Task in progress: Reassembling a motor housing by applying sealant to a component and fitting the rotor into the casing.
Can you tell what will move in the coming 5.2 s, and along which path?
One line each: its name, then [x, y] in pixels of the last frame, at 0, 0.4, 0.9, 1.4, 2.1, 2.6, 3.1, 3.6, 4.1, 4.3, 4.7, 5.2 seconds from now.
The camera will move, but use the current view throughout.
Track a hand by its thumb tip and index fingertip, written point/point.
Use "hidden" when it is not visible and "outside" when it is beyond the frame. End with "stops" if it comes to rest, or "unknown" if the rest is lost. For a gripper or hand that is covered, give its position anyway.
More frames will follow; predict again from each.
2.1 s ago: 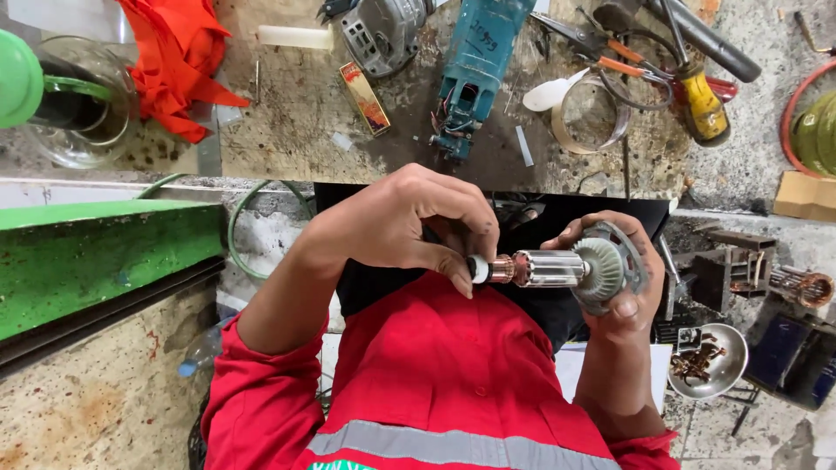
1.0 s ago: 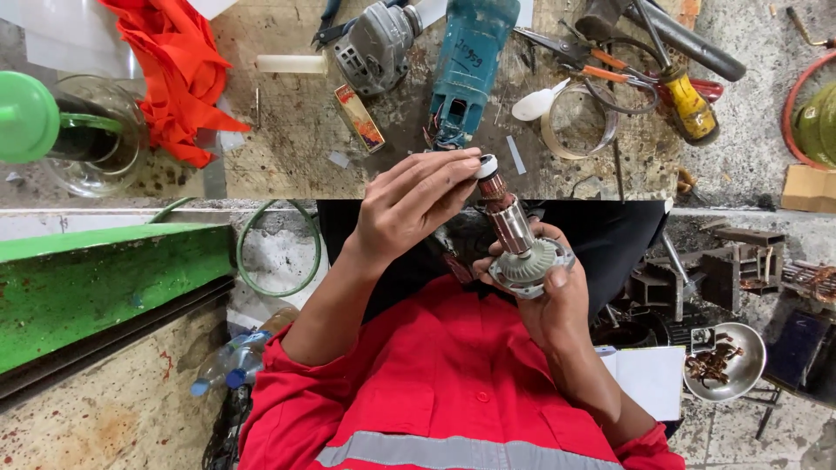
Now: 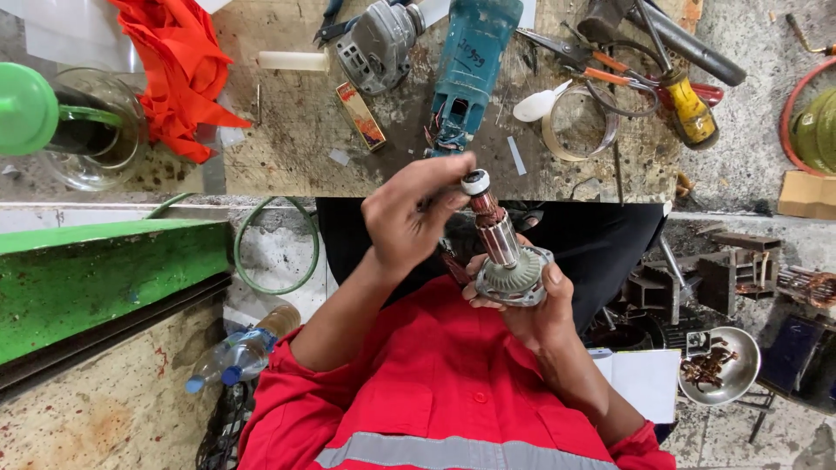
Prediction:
motor rotor with fan and metal flange: [499, 242] [497, 256] [498, 276] [478, 284] [477, 277] [477, 282] [478, 273] [482, 266] [479, 278] [480, 277] [477, 276] [484, 279]
white paper strip: [475, 184] [493, 239] [521, 284] [523, 301] [524, 300] [526, 309] [521, 294] [508, 237] [505, 220] [505, 217] [497, 215] [506, 223]
left hand: [472, 201]/[470, 163] [496, 254]/[512, 225] [508, 292]/[519, 241] [504, 284]/[518, 258] [508, 296]/[512, 275] [513, 309]/[509, 281] [508, 296]/[504, 267] [503, 261]/[507, 211] [498, 241]/[506, 213] [498, 240]/[505, 210] [498, 237]/[497, 207] [497, 244]/[506, 214]
right hand: [557, 271]/[504, 235] [542, 265]/[522, 210] [514, 306]/[517, 262] [531, 316]/[520, 291] [530, 316]/[518, 291] [526, 310]/[521, 305] [517, 314]/[517, 290] [518, 248]/[523, 234] [521, 232]/[522, 214] [519, 226]/[520, 209] [513, 227]/[511, 210] [516, 233]/[524, 218]

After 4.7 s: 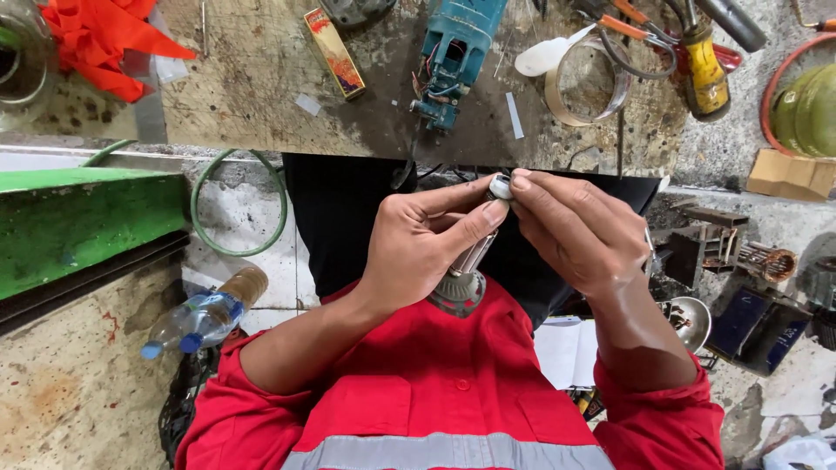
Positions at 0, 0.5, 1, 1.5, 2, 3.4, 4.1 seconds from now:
motor rotor with fan and metal flange: [472, 256] [479, 258] [477, 264] [476, 262] [480, 262] [475, 273] [475, 287]
white paper strip: [500, 188] [509, 198] [506, 195] [511, 201] [507, 196] [499, 201] [508, 221]
left hand: [499, 214]/[499, 177] [497, 221]/[508, 186] [495, 214]/[507, 193] [509, 225]/[507, 186] [502, 219]/[510, 187] [489, 210]/[512, 230] [500, 231]/[515, 249]
right hand: [518, 204]/[519, 184] [521, 209]/[531, 194] [523, 209]/[524, 191] [529, 219]/[527, 201] [533, 210]/[528, 194] [535, 212]/[512, 195] [528, 220]/[510, 196]

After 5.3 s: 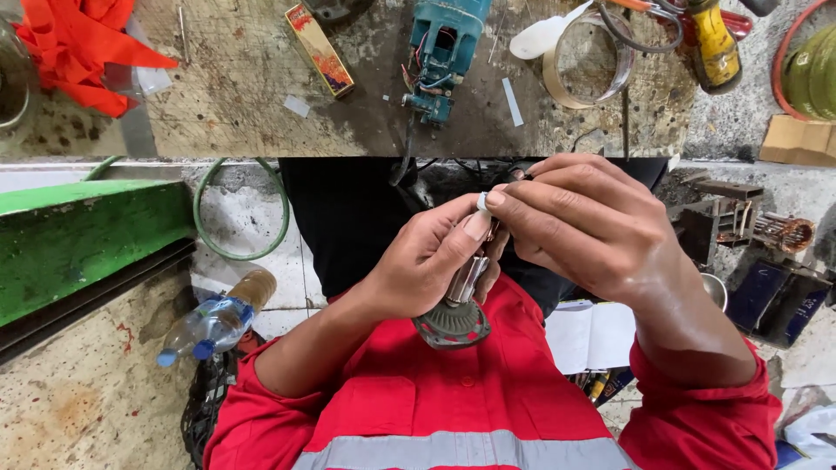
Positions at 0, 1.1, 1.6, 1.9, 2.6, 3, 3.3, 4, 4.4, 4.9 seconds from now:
motor rotor with fan and metal flange: [465, 278] [459, 278] [460, 272] [455, 261] [444, 257] [444, 254] [448, 252] [454, 255] stops
white glue bottle: [541, 37] [541, 37] [541, 37] [541, 37] [537, 24] [589, 128] [568, 236] [546, 257] [550, 261] [556, 264]
white paper strip: [483, 202] [475, 204] [466, 198] [467, 189] [450, 185] [447, 180] [449, 179] [458, 184] stops
left hand: [486, 217]/[499, 241] [472, 210]/[483, 240] [471, 203]/[481, 233] [459, 191]/[492, 192] [445, 187]/[471, 216] [443, 183]/[471, 206] [445, 184]/[475, 206] [456, 191]/[488, 209] stops
right hand: [501, 236]/[492, 200] [484, 232]/[482, 194] [475, 231]/[472, 186] [476, 194]/[476, 150] [526, 33]/[563, 12] [566, 132]/[580, 95] [565, 259]/[575, 229] [538, 266]/[559, 242] [536, 267]/[559, 246] [541, 273]/[573, 244]

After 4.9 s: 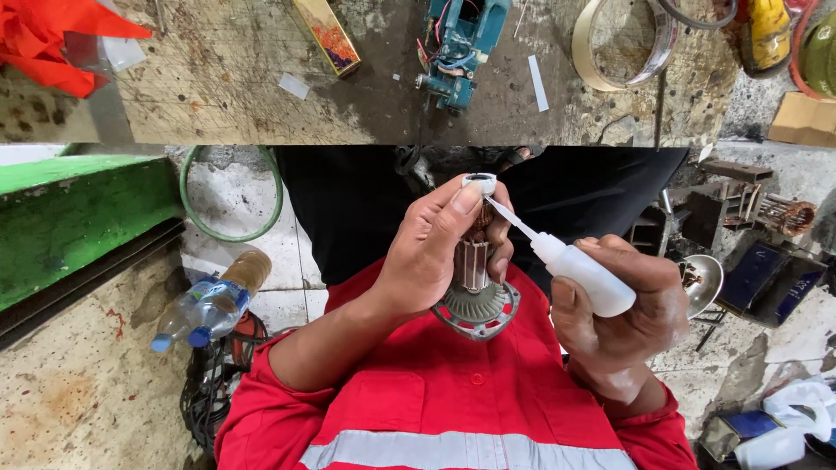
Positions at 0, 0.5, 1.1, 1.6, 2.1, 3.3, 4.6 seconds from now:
motor rotor with fan and metal flange: [474, 262] [475, 263] [473, 264] [474, 264] [479, 277] [538, 235] [510, 228]
white glue bottle: [585, 275] [589, 276] [590, 274] [632, 278] [665, 75] [650, 101] [650, 101]
white paper strip: [481, 185] [482, 186] [481, 186] [483, 189] [497, 201] [556, 172] [523, 162]
left hand: [477, 190]/[505, 215] [481, 189]/[506, 216] [478, 191]/[506, 212] [480, 196]/[509, 217] [485, 212]/[541, 218] [538, 175]/[573, 159] [519, 229]/[538, 189]
right hand: [566, 282]/[600, 249] [571, 278]/[606, 249] [573, 278]/[607, 249] [633, 287]/[648, 253] [645, 90]/[680, 73] [527, 263]/[516, 253] [527, 257]/[519, 242]

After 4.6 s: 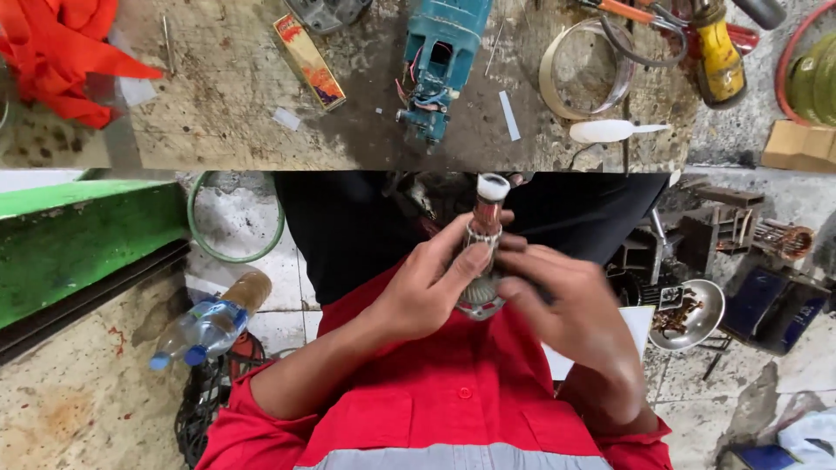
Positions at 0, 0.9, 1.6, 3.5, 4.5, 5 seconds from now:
motor rotor with fan and metal flange: [482, 248] [482, 279] [488, 282] [151, 168] [195, 210] [258, 282]
orange-red cloth: [59, 55] [59, 55] [59, 55] outside outside outside
white paper strip: [492, 188] [537, 257] [542, 268] [58, 79] [106, 104] [198, 170]
left hand: [489, 249]/[509, 213] [506, 261]/[521, 279] [516, 279]/[519, 279] [100, 145]/[176, 90] [146, 198]/[220, 107] [192, 249]/[324, 209]
right hand: [499, 276]/[493, 262] [540, 275]/[547, 250] [553, 281]/[551, 254] outside outside unknown

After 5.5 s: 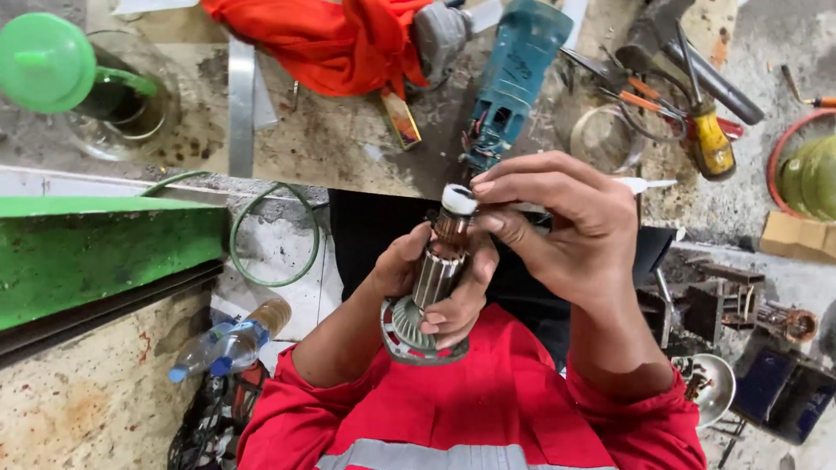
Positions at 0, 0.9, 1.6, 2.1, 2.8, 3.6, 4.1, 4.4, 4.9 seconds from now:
motor rotor with fan and metal flange: [436, 275] [549, 269] [547, 275] [550, 277] [546, 270] [530, 302] [527, 305] [535, 306] [532, 299]
white paper strip: [458, 201] [555, 259] [551, 254] [557, 249] [566, 255] [572, 272] [569, 281] [586, 294] [557, 280]
left hand: [418, 235]/[481, 275] [545, 267]/[567, 264] [535, 256]/[573, 258] [543, 251]/[569, 265] [559, 251]/[537, 280] [572, 254]/[542, 318] [560, 252]/[544, 318] [560, 257]/[546, 329] [548, 248]/[531, 318]
right hand: [481, 211]/[486, 194] [563, 272]/[584, 257] [558, 268]/[587, 258] [578, 267]/[576, 257] [576, 255]/[586, 258] [586, 286]/[585, 279] [592, 293]/[588, 284] [605, 322]/[604, 270] [565, 279]/[565, 259]

